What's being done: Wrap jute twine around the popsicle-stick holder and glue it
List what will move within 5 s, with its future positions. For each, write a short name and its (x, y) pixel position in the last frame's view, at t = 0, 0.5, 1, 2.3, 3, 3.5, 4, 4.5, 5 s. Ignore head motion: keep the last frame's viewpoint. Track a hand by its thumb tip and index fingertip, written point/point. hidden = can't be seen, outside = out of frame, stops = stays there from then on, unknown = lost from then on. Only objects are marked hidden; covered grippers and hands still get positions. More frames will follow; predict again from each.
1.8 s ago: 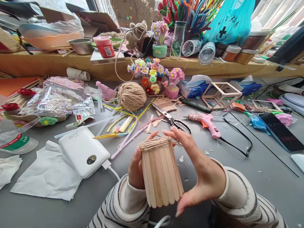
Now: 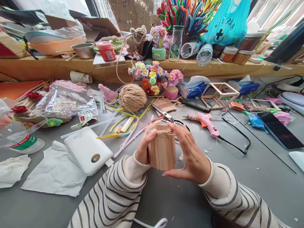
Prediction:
pink hot glue gun: (205, 122) (205, 122) (205, 122) (205, 122) (205, 119) (213, 114) (204, 128) stops
jute twine strand: (164, 132) (174, 134) (176, 137) (168, 149) (172, 146) (171, 146) (174, 142) stops
left hand: (154, 129)/(160, 121) (155, 130)/(163, 123) (155, 132)/(162, 126) (154, 131)/(160, 124) (153, 136)/(159, 122) (152, 136)/(156, 122) (150, 132)/(155, 123) stops
right hand: (162, 179)/(173, 127) (180, 142)/(179, 134) (183, 139)/(180, 140) (168, 173)/(167, 169) (197, 122)/(208, 124) (205, 120)/(215, 118) (195, 133)/(204, 130) (194, 134)/(204, 125) (193, 135)/(204, 132)

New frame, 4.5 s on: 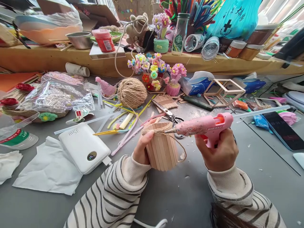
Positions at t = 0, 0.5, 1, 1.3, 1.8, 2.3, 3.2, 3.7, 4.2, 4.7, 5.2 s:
pink hot glue gun: (208, 127) (209, 128) (209, 127) (209, 127) (210, 128) (211, 128) (211, 129) (211, 128) (212, 128) (215, 130) (215, 130)
right hand: (197, 133)/(208, 123) (196, 134)/(208, 130) (197, 134)/(208, 134) (198, 134)/(208, 134) (198, 133)/(210, 135) (200, 133)/(211, 135) (201, 134)/(210, 137) (203, 134)/(210, 139) (204, 135)/(211, 138) (205, 134)/(213, 138) (205, 136)/(213, 133)

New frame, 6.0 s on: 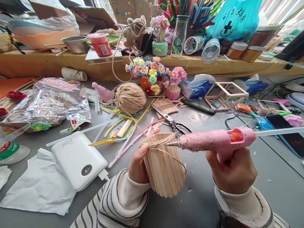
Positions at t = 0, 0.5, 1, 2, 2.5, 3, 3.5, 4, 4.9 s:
left hand: (146, 143)/(157, 127) (146, 142)/(157, 127) (145, 142)/(158, 127) (143, 141)/(157, 128) (142, 141)/(157, 128) (142, 141)/(157, 128) (142, 142)/(156, 127) (141, 142)/(155, 126) (139, 142)/(155, 126)

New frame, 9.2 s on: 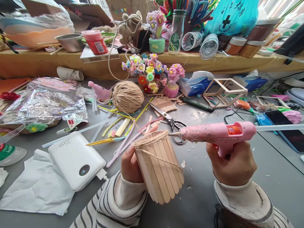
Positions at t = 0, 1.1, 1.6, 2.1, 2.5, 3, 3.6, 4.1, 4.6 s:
popsicle-stick holder: (158, 167) (161, 161) (162, 163) (164, 170) (165, 173) (166, 176) (163, 177) (163, 179) (162, 180)
pink hot glue gun: (222, 135) (208, 123) (201, 124) stops
jute twine strand: (161, 160) (165, 152) (169, 151) (173, 141) (174, 143) (174, 143) stops
left hand: (135, 140)/(153, 125) (138, 139)/(155, 126) (143, 142)/(156, 126) (145, 142)/(164, 132) (144, 143)/(167, 135) (144, 142)/(170, 136) (142, 141)/(174, 140) stops
right hand: (210, 141)/(218, 144) (201, 126)/(203, 123) (185, 159)/(185, 161) (188, 143)/(187, 144) (186, 144)/(186, 146) (187, 144)/(187, 147) (193, 144)/(189, 142) (193, 144)/(189, 145) (193, 146)/(189, 146)

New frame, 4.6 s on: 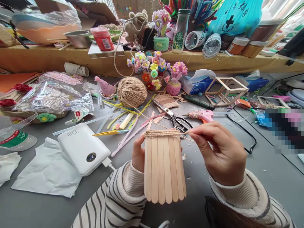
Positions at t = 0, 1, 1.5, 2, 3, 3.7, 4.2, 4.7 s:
popsicle-stick holder: (164, 166) (163, 171) (163, 173) (164, 173) (166, 175) (168, 170) (164, 173) (164, 169)
jute twine strand: (177, 134) (176, 138) (176, 140) (176, 140) (178, 146) (179, 145) (178, 145) (178, 138)
left hand: (146, 131)/(175, 130) (144, 133)/(175, 131) (144, 133)/(176, 129) (143, 136)/(176, 129) (144, 140)/(173, 129) (150, 149)/(171, 129) (139, 139)/(168, 126) (140, 132)/(172, 128)
right hand: (194, 136)/(190, 135) (192, 140)/(189, 139) (191, 144)/(188, 143) (190, 143)/(188, 142) (190, 146)/(191, 149) (189, 142)/(187, 142) (192, 144)/(188, 145) (189, 139)/(188, 139)

